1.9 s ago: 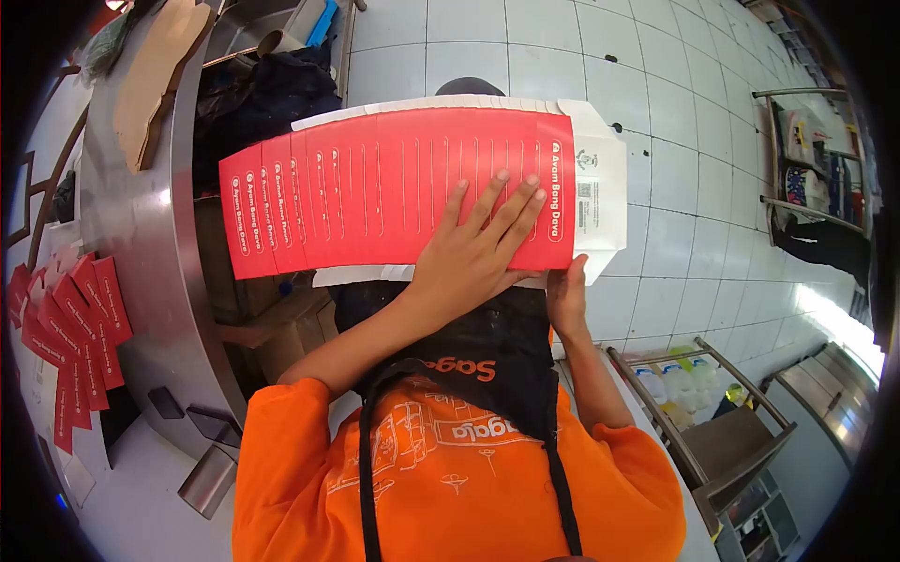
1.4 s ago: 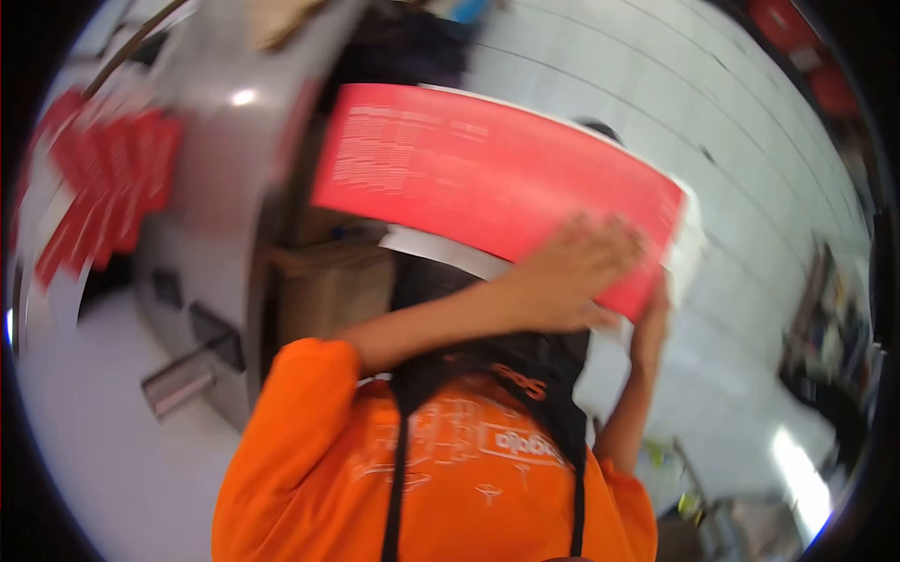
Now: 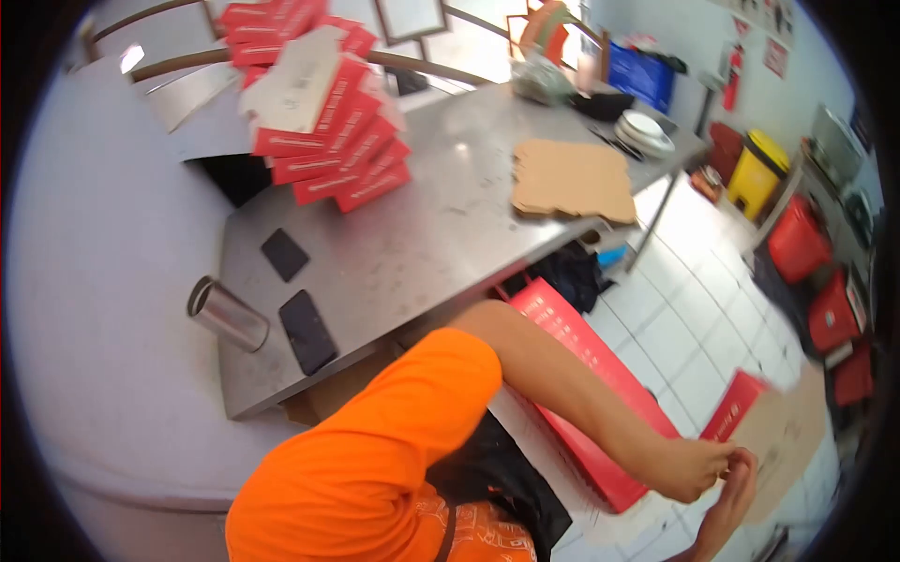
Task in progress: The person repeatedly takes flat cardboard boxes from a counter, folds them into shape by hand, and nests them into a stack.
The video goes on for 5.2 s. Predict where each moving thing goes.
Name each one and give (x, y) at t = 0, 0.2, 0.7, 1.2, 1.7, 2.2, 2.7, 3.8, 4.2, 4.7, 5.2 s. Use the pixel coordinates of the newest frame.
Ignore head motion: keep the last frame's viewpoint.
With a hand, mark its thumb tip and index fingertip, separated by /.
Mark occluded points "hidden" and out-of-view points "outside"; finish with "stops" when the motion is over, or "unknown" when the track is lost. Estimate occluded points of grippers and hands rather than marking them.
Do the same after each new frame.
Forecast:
long stack of nested red boxes: (591, 400) (591, 400) (607, 424) (607, 421) (605, 425) (596, 424) (604, 422) (599, 410) (585, 407) (591, 389) (580, 395)
red and white cardboard box: (759, 429) (731, 494) (693, 510) (688, 505) (684, 499) (677, 500) (678, 505) (661, 475) (666, 477) hidden hidden
left hand: (691, 478)/(691, 474) (649, 549)/(652, 542) (682, 455)/(690, 447) (683, 450)/(688, 445) (680, 454)/(685, 441) (682, 457)/(685, 442) (686, 450)/(681, 447) (668, 462)/(689, 440) (598, 510)/(649, 478) (623, 496)/(660, 444) (324, 125)/(310, 110)
right hand: (738, 465)/(736, 450) (705, 496)/(713, 486) (671, 475)/(666, 471) (672, 473)/(668, 465) (672, 484)/(665, 468) (601, 520)/(606, 517) (676, 471)/(683, 464) (673, 457)/(684, 449) (619, 525)/(612, 504) (633, 506)/(630, 496) (678, 485)/(664, 480)

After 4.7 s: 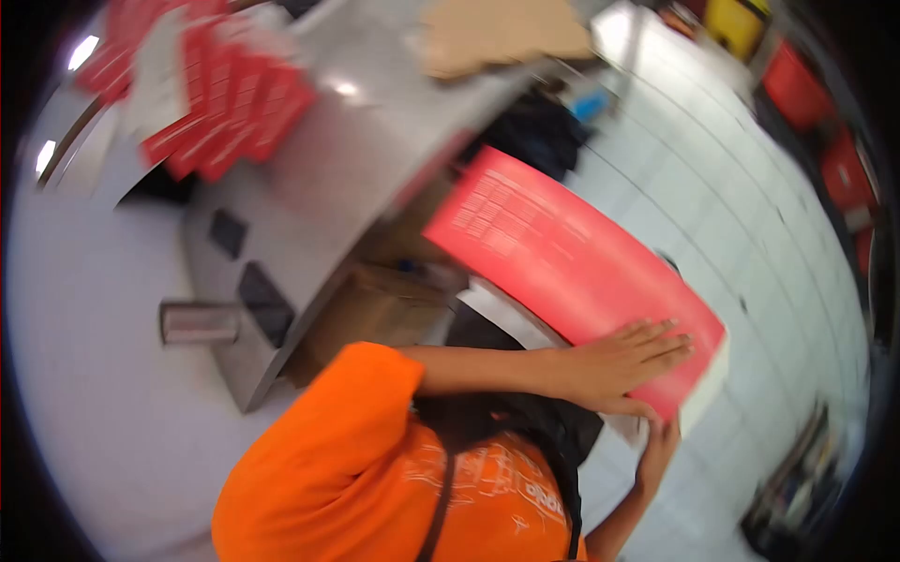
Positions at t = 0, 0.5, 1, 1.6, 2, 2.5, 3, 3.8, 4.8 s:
long stack of nested red boxes: (579, 278) (563, 292) (563, 317) (617, 315) (612, 318) (602, 312) (604, 307) (582, 294) (577, 291)
red and white cardboard box: (169, 91) (155, 98) outside (725, 418) (707, 407) (700, 399) (698, 400) (692, 386) (689, 384)
left hand: (643, 411)/(681, 341) (196, 103)/(180, 99) outside (733, 342)/(737, 335) (719, 351)/(719, 324) (718, 352)/(714, 325) (725, 332)/(716, 323) (717, 324)/(701, 317) (631, 419)/(681, 378)
right hand: (660, 413)/(658, 395) (709, 388)/(694, 375) (755, 382)/(787, 364) (711, 379)/(705, 369) (712, 376)/(695, 351) (647, 427)/(649, 425) (684, 409)/(691, 386) (701, 320)/(712, 309) (644, 420)/(633, 404)

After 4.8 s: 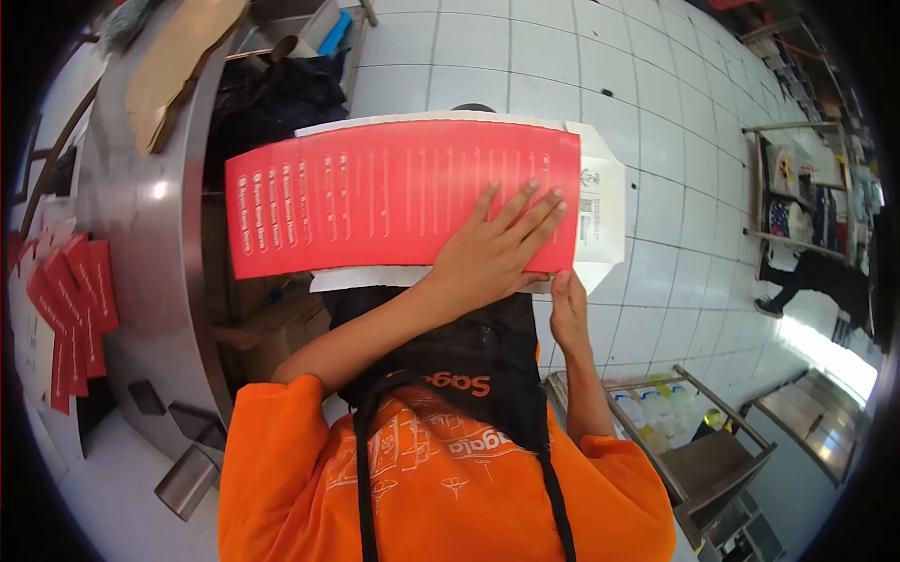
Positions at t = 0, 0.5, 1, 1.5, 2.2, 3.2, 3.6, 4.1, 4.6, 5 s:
long stack of nested red boxes: (405, 200) (405, 187) (400, 191) (400, 198) (362, 210) (452, 196) (457, 199) stops
red and white cardboard box: (39, 351) (39, 351) hidden hidden (766, 106) (642, 219) (636, 217) (622, 217) stops
red and white cardboard box: hidden hidden (43, 294) (109, 106) (100, 114) stops
left hand: (543, 279)/(560, 206) (78, 266)/(52, 279) (38, 339)/(33, 336) (55, 233)/(54, 215) (693, 214)/(703, 204) (585, 130)/(572, 133) (594, 141)/(576, 130) (596, 162)/(573, 135) (593, 162)/(572, 129) (585, 139)/(572, 133)
right hand: (560, 269)/(539, 260) (615, 227)/(589, 208) (616, 217)/(588, 207) (627, 231)/(592, 222) (676, 229)/(706, 177) (599, 229)/(605, 228) (595, 223)/(595, 228) (587, 274)/(590, 262) (566, 272)/(569, 264) (603, 247)/(594, 229)

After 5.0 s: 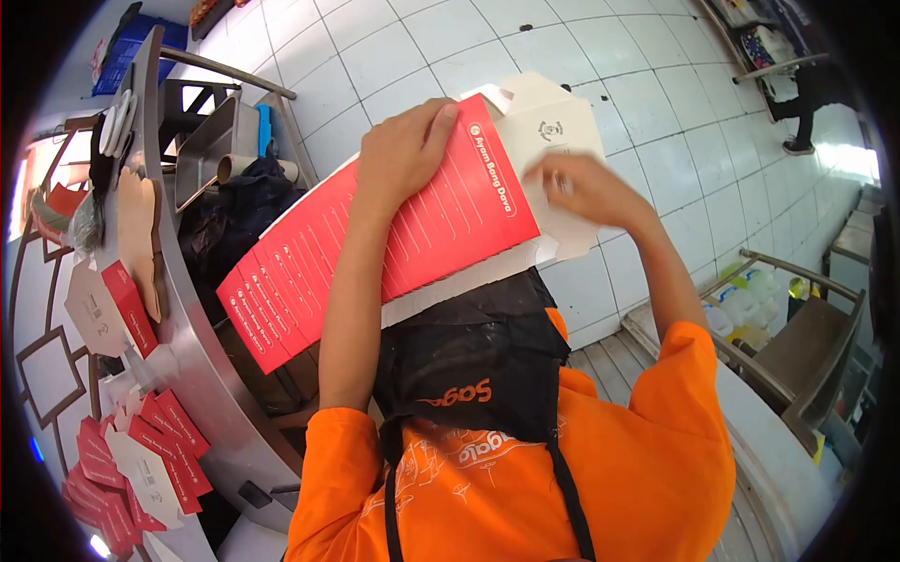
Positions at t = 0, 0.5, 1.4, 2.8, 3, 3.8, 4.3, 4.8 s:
long stack of nested red boxes: (380, 239) (365, 240) (356, 248) (360, 244) (361, 243) (368, 243) (347, 258) (295, 295)
red and white cardboard box: (112, 309) (112, 309) (112, 309) (112, 309) (112, 309) (112, 309) (105, 309) (341, 32)
left hand: (450, 109)/(448, 106) (430, 109)/(431, 119) (430, 110)/(430, 124) (434, 111)/(436, 122) (435, 113)/(434, 118) (517, 257)/(471, 169) (141, 314)/(128, 312) (390, 135)/(407, 116)
right hand: (550, 192)/(532, 179) (474, 118)/(473, 117) (473, 121)/(481, 120) (453, 123)/(444, 113) (454, 120)/(442, 104) (544, 213)/(522, 216) (512, 116)/(494, 120) (419, 152)/(401, 74)

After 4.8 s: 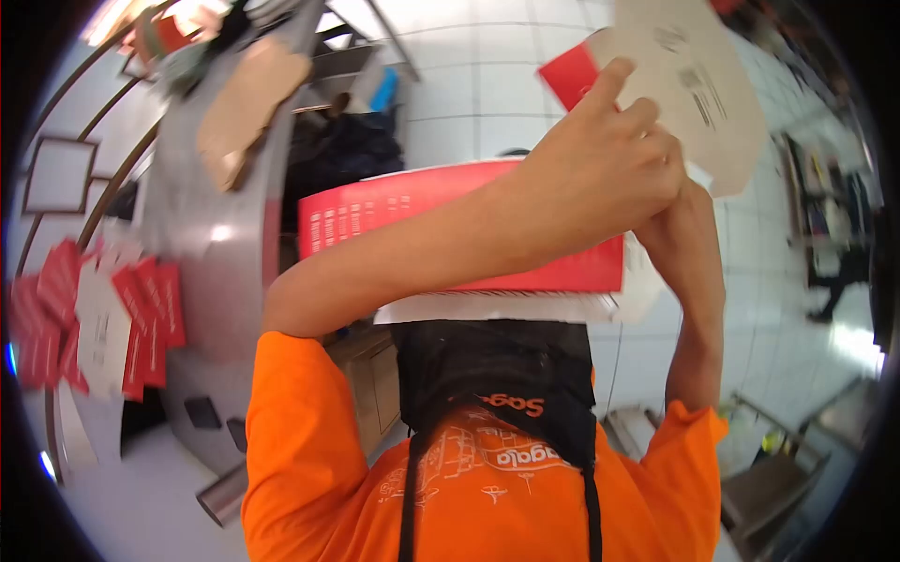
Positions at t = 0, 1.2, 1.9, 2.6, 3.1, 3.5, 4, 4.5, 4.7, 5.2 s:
long stack of nested red boxes: (464, 236) (497, 235) (506, 237) (508, 230) (481, 232) (473, 239) (472, 233) (469, 236) (462, 235) (452, 235)
red and white cardboard box: (654, 91) (663, 236) (662, 238) (660, 239) (648, 236) (632, 231) (630, 226) (634, 229) (629, 230) hidden
left hand: (631, 168)/(645, 163) (621, 167)/(613, 168) (624, 171)/(614, 169) (621, 170)/(617, 164) (612, 162)/(600, 161) (607, 166)/(592, 167) (608, 161)/(596, 160) (603, 305)/(615, 236) (605, 303)/(613, 235) (142, 306)/(107, 305)
right hand: (619, 188)/(636, 131) (634, 225)/(613, 219) (621, 292)/(621, 290) (634, 297)/(617, 283) (617, 188)/(615, 186) (597, 178)/(602, 160) (596, 170)/(589, 161) (634, 293)/(606, 273) (636, 287)/(604, 276) (689, 221)/(654, 208)

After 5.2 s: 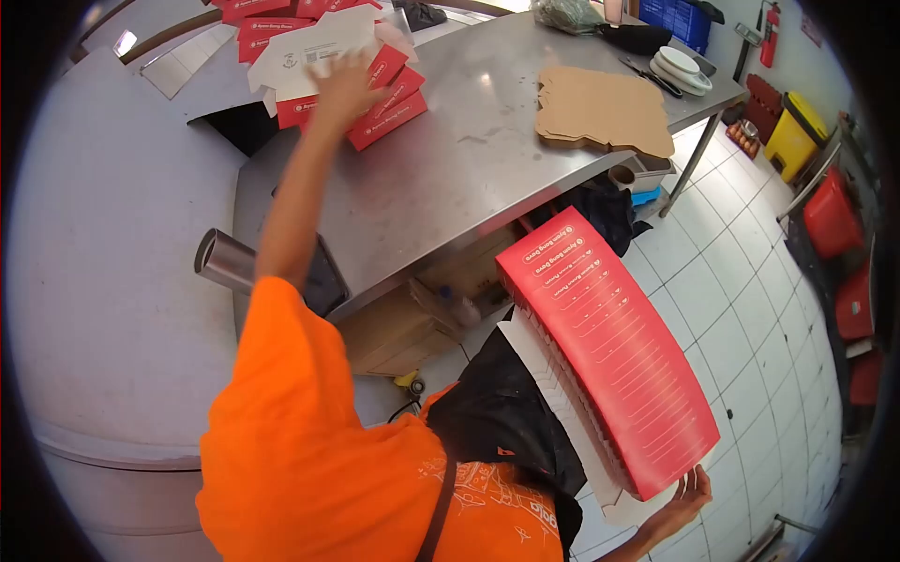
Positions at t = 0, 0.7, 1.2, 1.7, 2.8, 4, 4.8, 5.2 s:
long stack of nested red boxes: (612, 351) (636, 375) (640, 377) (648, 387) (650, 411) (629, 376) (630, 375) (613, 351)
red and white cardboard box: (321, 63) (746, 224) (695, 511) (694, 503) (678, 495) (676, 483) stops
left hand: (384, 91)/(363, 50) (670, 302)/(673, 297) (727, 428)/(729, 423) (720, 441)/(718, 434) (701, 457)/(712, 436) (711, 435)/(702, 428) (618, 490)/(671, 466) (627, 485)/(678, 448)
right hand: (711, 498)/(702, 471) (710, 440)/(778, 422) (691, 483)/(692, 472) (690, 474)/(683, 463) (620, 500)/(621, 501) (694, 427)/(701, 426) (635, 504)/(635, 482) (630, 506)/(626, 487)

